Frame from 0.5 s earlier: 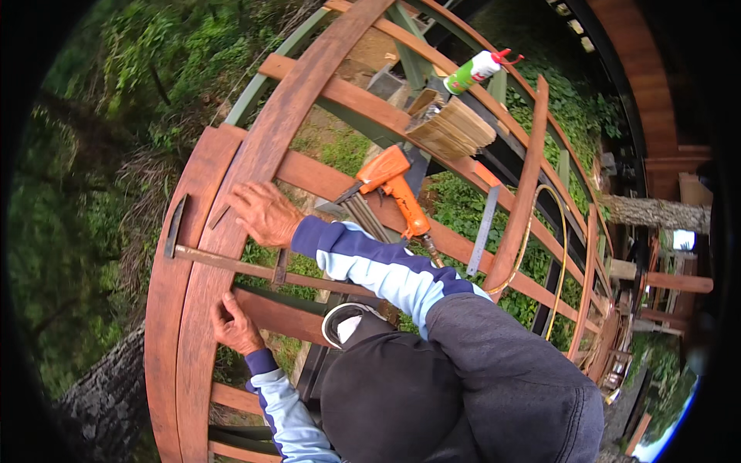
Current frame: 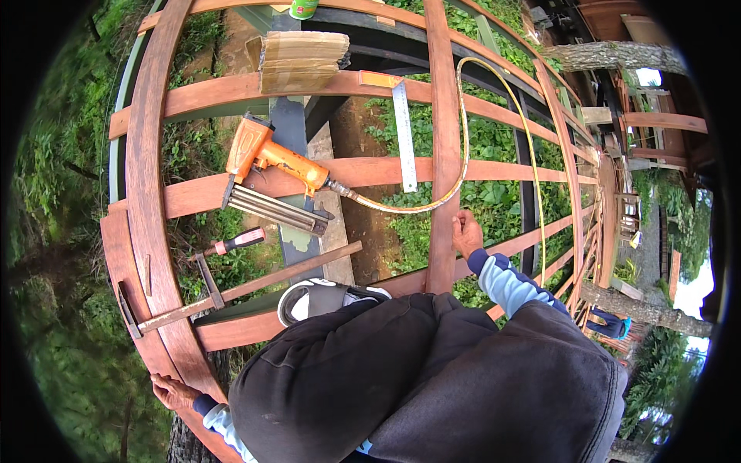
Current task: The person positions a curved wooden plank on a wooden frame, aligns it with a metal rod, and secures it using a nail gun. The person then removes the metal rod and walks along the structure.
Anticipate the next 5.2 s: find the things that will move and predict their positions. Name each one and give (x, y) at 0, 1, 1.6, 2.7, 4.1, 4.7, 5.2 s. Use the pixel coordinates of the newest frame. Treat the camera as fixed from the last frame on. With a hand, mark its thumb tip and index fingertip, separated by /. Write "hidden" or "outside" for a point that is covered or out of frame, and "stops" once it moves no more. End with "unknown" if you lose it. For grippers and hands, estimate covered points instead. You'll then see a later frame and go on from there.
left hand: (150, 375)/(156, 373) (159, 407)/(149, 405) (197, 417)/(191, 420) (475, 331)/(481, 317) (467, 405)/(473, 390) outside outside
right hand: (451, 218)/(457, 216) (429, 227)/(455, 201) (218, 243)/(223, 220) (116, 274)/(125, 231) unknown

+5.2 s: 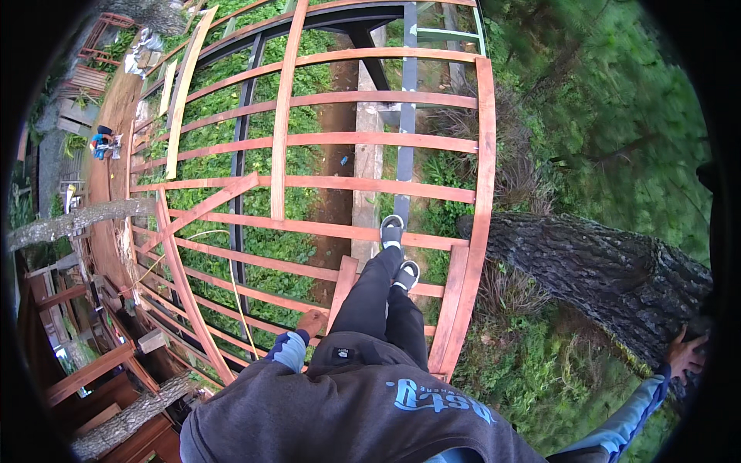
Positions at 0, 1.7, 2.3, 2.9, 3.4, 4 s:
left hand: (324, 315)/(320, 315) (407, 66)/(402, 68) (446, 85)/(443, 83) (473, 106)/(469, 102) (451, 144)/(450, 139) (466, 137)/(465, 132)

